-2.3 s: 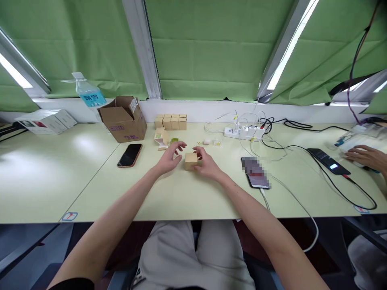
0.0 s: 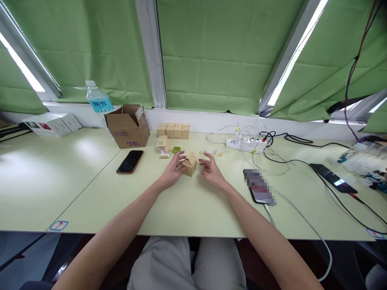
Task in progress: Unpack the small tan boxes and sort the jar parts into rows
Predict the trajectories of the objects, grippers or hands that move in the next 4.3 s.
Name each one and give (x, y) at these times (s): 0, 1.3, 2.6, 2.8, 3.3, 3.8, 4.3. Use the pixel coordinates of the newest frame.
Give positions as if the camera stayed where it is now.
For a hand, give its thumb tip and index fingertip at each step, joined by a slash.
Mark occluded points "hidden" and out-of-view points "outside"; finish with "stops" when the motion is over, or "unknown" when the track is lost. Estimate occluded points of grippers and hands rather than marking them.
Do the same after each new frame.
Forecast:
small tan cardboard box: (189, 164) (195, 172) stops
green plastic jar base: hidden hidden hidden (193, 172) (194, 173) (193, 171) (202, 156)
left hand: (186, 168)/(185, 153) (186, 166)/(193, 166) (186, 164)/(185, 166) (185, 166)/(187, 163) (185, 168)/(187, 166) (186, 173)/(193, 164) (187, 172)/(192, 162)
right hand: (201, 172)/(203, 155) (191, 181)/(195, 167) (195, 167)/(195, 170) (197, 165)/(199, 171) (204, 168)/(195, 165) (197, 170)/(195, 173) (209, 151)/(207, 153)

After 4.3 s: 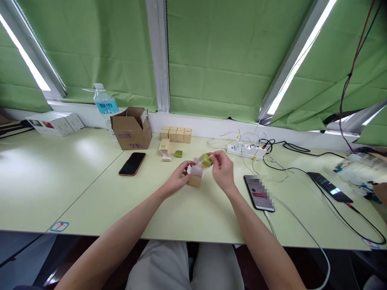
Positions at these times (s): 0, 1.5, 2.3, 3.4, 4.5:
small tan cardboard box: (195, 178) (197, 162) (206, 160) stops
green plastic jar base: (206, 161) (219, 167) stops
left hand: (190, 176)/(195, 166) (198, 171)/(188, 154) (195, 170)/(191, 158) (198, 171)/(190, 162) (188, 166)/(189, 163)
right hand: (213, 156)/(211, 158) (203, 166)/(203, 162) (207, 167)/(203, 161) (202, 169)/(199, 161) (203, 164)/(201, 160)

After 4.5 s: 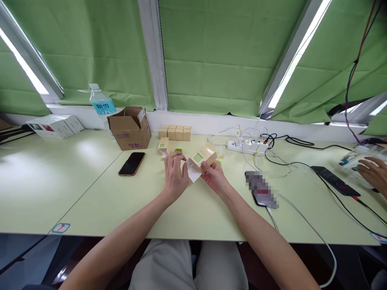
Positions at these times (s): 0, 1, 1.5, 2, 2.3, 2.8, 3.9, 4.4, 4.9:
small tan cardboard box: (202, 160) (199, 162) (187, 156) (165, 145) (156, 141) (158, 144) stops
green plastic jar base: (218, 164) (218, 164) (218, 164) (218, 164) (218, 164) (218, 164) hidden (217, 164) (202, 170)
clear plastic jar cover: hidden hidden hidden (216, 170) (216, 170) (216, 170) hidden (215, 168) (198, 174)
left hand: (186, 164)/(188, 161) (196, 168)/(190, 171) (185, 157)/(183, 161) unknown
right hand: (202, 161)/(199, 157) (195, 169)/(197, 166) (195, 167)/(199, 162) (193, 168)/(197, 164) (192, 169)/(195, 165) (192, 169)/(195, 165) (209, 159)/(209, 158) (217, 169)/(219, 157) (201, 177)/(199, 167)

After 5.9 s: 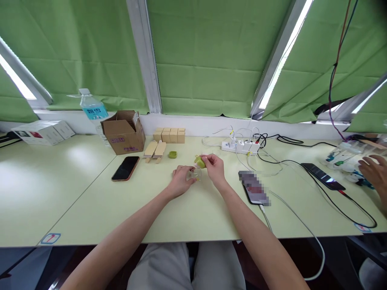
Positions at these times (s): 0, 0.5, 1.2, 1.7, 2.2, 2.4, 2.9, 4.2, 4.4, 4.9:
green plastic jar base: (200, 162) (200, 163) (186, 159) (177, 158) (178, 158) (179, 158) (184, 163) (183, 168) stops
clear plastic jar cover: (193, 175) (196, 176) (196, 176) (216, 159) (221, 157) stops
pale pink jar insert: (197, 166) (196, 167) (186, 159) (177, 158) (178, 158) (178, 158) (185, 163) (187, 168) stops
left hand: (195, 179)/(196, 170) (194, 171)/(192, 164) (188, 165)/(182, 155) (181, 161)/(173, 157) (182, 162)/(174, 157) (183, 162)/(175, 157) (183, 168)/(179, 161) (182, 168)/(185, 165) (181, 168)/(184, 167) (180, 168)/(183, 169)
right hand: (201, 156)/(202, 160) (201, 158)/(202, 163) (197, 162)/(199, 161) (217, 163)/(216, 154) unknown

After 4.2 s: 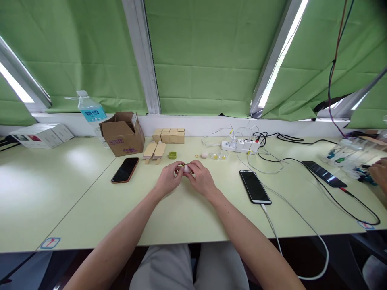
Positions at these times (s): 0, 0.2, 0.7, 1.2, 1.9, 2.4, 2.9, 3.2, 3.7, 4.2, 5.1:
green plastic jar base: (183, 168) (183, 168) (183, 168) (183, 168) (179, 164) (175, 161) (182, 165) (186, 170) (190, 164) (188, 168) (187, 168)
pale pink jar insert: (187, 168) (187, 168) (186, 167) (189, 166) (204, 159) stops
left hand: (182, 168)/(185, 166) (181, 169)/(184, 167) (180, 169)/(184, 169) (188, 170)/(188, 164) (182, 169)/(181, 160) (178, 166)/(177, 156) (185, 171)/(184, 161) (190, 175)/(190, 163) (186, 165)/(187, 173) (187, 166)/(189, 170) (188, 168)/(188, 168)
right hand: (184, 170)/(184, 169) (186, 171)/(184, 169) (187, 170)/(184, 168) (189, 168)/(187, 164) (207, 161)/(204, 159) (205, 163)/(203, 157) (194, 163)/(189, 164) (191, 169)/(186, 169) (189, 170)/(191, 162) (186, 173)/(188, 164) (187, 172)/(184, 165)

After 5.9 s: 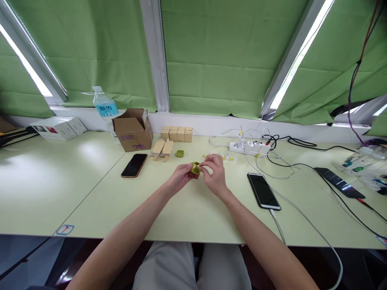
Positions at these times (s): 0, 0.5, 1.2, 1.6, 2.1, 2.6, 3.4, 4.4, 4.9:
green plastic jar base: (195, 169) (175, 155) (180, 158) (189, 151) stops
pale pink jar insert: (213, 154) (213, 154) (213, 154) hidden hidden hidden (212, 154) (209, 153) (204, 154)
tiny yellow jar piece: (198, 166) (200, 156) hidden hidden (197, 156) stops
left hand: (193, 162)/(196, 168) (171, 154)/(177, 156) (177, 154)/(182, 158) (172, 154)/(174, 157) (174, 155)/(175, 158) stops
right hand: (202, 164)/(199, 167) (202, 154)/(199, 158) (183, 162)/(181, 154) (192, 155)/(191, 151) (202, 152)/(199, 147) (205, 155)/(203, 153) (213, 154)/(211, 151) (210, 159)/(208, 157) (206, 155)/(205, 154)

